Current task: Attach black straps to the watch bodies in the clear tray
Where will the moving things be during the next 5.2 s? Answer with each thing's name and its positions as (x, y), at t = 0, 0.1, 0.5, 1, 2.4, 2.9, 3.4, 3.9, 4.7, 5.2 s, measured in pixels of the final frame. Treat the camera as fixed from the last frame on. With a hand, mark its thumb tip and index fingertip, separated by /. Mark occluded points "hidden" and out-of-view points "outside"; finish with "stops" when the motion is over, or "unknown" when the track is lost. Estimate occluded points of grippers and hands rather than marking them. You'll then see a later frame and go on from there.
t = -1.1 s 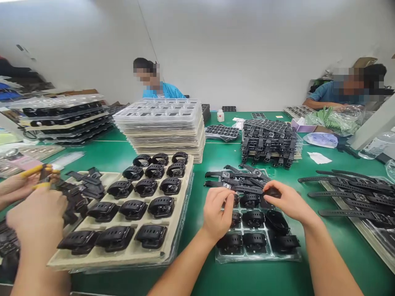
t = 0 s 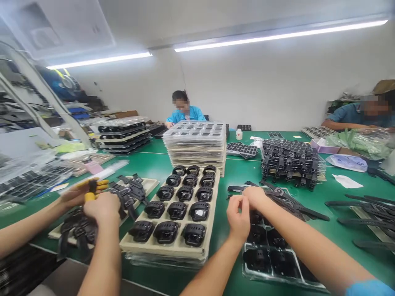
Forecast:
black smartwatch with strap: (254, 198) (253, 199) (249, 193) (277, 193) (286, 214) (288, 215) (299, 205) (284, 208) (290, 211) (295, 225)
left hand: (244, 199)/(249, 204) (245, 200)/(250, 205) (243, 196)/(247, 199) (261, 188)/(269, 188) (278, 223)/(282, 213) (277, 224)/(278, 220) (276, 206)/(277, 198) (266, 206)/(272, 203) (283, 220)/(285, 216) (286, 218)/(292, 235)
right hand: (241, 203)/(242, 197) (240, 202)/(241, 197) (243, 192)/(245, 189) (276, 194)/(267, 183) (281, 209)/(281, 209) (282, 208)/(282, 208) (294, 211)/(283, 200) (276, 210)/(275, 228) (285, 213)/(273, 207) (287, 199)/(282, 208)

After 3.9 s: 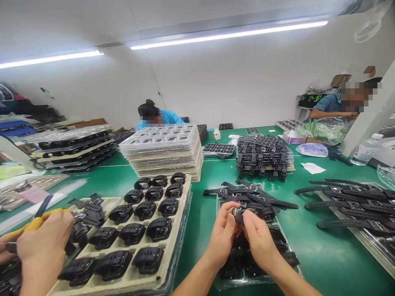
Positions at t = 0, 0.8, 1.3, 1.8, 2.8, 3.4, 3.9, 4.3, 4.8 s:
black smartwatch with strap: (239, 217) (246, 221) (249, 238) (257, 245) (249, 219) (239, 217) (235, 218) (239, 221) (245, 215)
left hand: (231, 212)/(240, 207) (247, 225)/(253, 218) (251, 221)/(259, 238) (259, 232)/(270, 252) (243, 228)/(249, 216) (238, 214)/(239, 215) (229, 207)/(231, 211) (228, 218)/(237, 216) (241, 220)/(244, 209)
right hand: (244, 214)/(245, 232) (252, 216)/(242, 211) (252, 200)/(250, 210) (263, 194)/(261, 201) (251, 204)/(243, 209) (241, 219)/(233, 210) (238, 225)/(232, 209) (234, 226)/(236, 224) (244, 212)/(246, 212)

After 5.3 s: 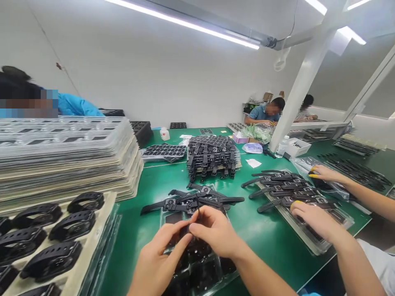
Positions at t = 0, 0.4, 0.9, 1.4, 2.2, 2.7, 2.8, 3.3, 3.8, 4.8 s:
black smartwatch with strap: (193, 226) (185, 239) (182, 252) (175, 248) (170, 246) (176, 244) (175, 244) (178, 243) (177, 243) (197, 220)
left hand: (186, 238)/(187, 225) (189, 241)/(191, 231) (189, 245)/(193, 231) (189, 247)/(189, 223) (187, 239)/(185, 227) (185, 238)/(186, 227) (184, 238)/(186, 226) (184, 240)/(189, 227) (179, 241)/(187, 235) (135, 244)/(147, 240)
right hand: (188, 231)/(187, 220) (191, 233)/(182, 221) (203, 226)/(197, 233) (192, 232)/(181, 226) (189, 234)/(180, 231) (192, 229)/(189, 225) (190, 231)/(188, 228) (188, 228)/(187, 235) (181, 242)/(184, 228) (195, 209)/(196, 204)

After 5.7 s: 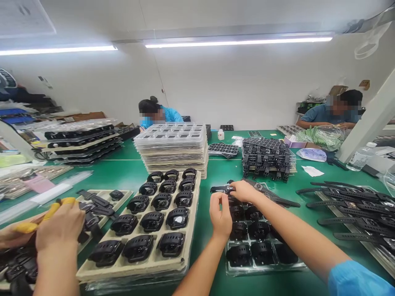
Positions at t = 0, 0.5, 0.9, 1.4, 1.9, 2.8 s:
black smartwatch with strap: (228, 189) (228, 189) (228, 190) (245, 164) (265, 196) (255, 208)
left hand: (224, 195)/(228, 200) (223, 194)/(227, 200) (223, 195)/(227, 201) (224, 196)/(228, 202) (261, 197)/(265, 196) (247, 193)/(253, 204)
right hand: (228, 193)/(228, 188) (229, 195)/(230, 192) (219, 187)/(219, 183) (244, 150)/(243, 155) (266, 171)/(255, 180) (261, 198)/(257, 201)

